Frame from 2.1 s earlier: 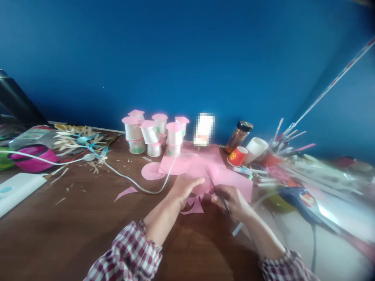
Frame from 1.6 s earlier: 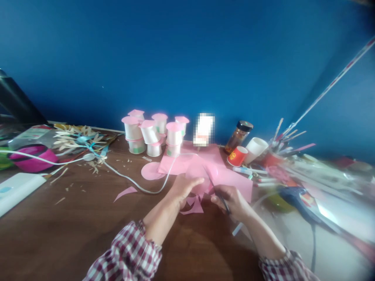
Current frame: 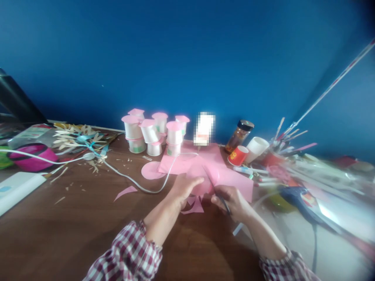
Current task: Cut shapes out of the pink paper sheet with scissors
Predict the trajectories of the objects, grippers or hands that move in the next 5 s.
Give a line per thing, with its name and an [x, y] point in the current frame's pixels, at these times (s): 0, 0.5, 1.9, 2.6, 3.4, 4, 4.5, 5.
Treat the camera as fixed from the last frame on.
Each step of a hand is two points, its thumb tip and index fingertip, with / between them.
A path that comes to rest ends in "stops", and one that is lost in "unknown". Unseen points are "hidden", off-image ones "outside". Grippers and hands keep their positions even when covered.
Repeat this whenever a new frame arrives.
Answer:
dark-handled scissors: [217, 193] [216, 192] [218, 193] [217, 193] [218, 192] [225, 182] [227, 183] [230, 178]
rounded pink paper piece: [200, 176] [200, 177] [200, 178] [199, 179] [200, 184] [197, 170] [210, 178] [214, 177]
left hand: [206, 177]/[202, 178] [206, 178]/[202, 178] [206, 179]/[203, 181] [207, 180]/[203, 182] [209, 186]/[206, 183] [202, 174]/[196, 170] [214, 176]/[210, 178] [193, 160]/[206, 168]
right hand: [209, 200]/[215, 202] [209, 200]/[211, 200] [211, 200]/[215, 203] [210, 198]/[213, 201] [211, 197]/[212, 200] [217, 184]/[219, 183] [217, 184]/[218, 175] [221, 181]/[221, 174]

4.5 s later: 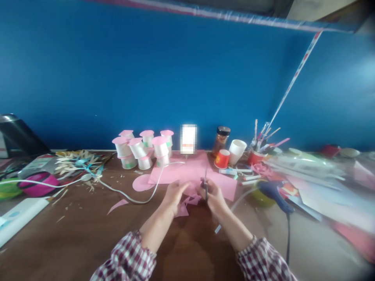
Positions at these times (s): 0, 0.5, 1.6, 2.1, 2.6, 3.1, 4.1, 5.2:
dark-handled scissors: [206, 185] [209, 181] [197, 189] stops
rounded pink paper piece: [190, 183] [195, 182] [179, 178] stops
left hand: [193, 180]/[191, 182] [174, 169]/[188, 174] [185, 177]/[185, 178] [188, 179]/[187, 181] stops
right hand: [196, 187]/[200, 179] [199, 184]/[202, 178] [188, 194]/[190, 188] [187, 195]/[186, 195] [187, 195]/[187, 196] [187, 195]/[187, 197] [187, 196]/[189, 196] [189, 197]/[190, 198]

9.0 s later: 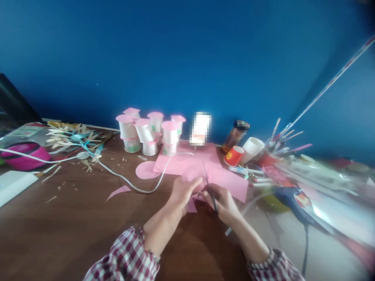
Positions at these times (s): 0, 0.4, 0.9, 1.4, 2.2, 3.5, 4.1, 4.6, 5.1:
dark-handled scissors: [209, 190] [209, 189] [210, 190] [210, 190] [210, 190] [216, 185] [218, 185] [216, 185] [210, 188]
rounded pink paper piece: [193, 176] [193, 176] [193, 176] [194, 177] [193, 177] hidden [202, 179] [202, 178] [194, 174]
right hand: [202, 193]/[203, 197] [202, 195]/[202, 195] [202, 196]/[203, 196] [202, 195]/[204, 199] [203, 193]/[205, 199] [206, 188]/[207, 182] [206, 188]/[213, 175] [205, 188]/[213, 175] [204, 191]/[201, 191]

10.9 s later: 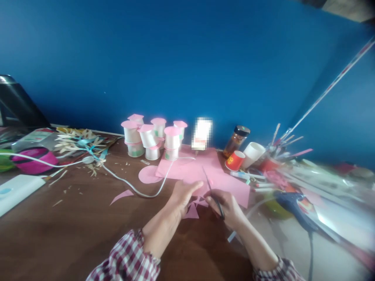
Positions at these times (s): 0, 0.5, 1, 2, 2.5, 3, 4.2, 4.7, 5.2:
right hand: [205, 198]/[206, 203] [204, 199]/[205, 203] [205, 198]/[204, 202] [206, 199]/[208, 204] [205, 200]/[207, 205] [204, 200]/[209, 206] [207, 197]/[209, 200] [208, 193]/[209, 191] [207, 193]/[208, 191]

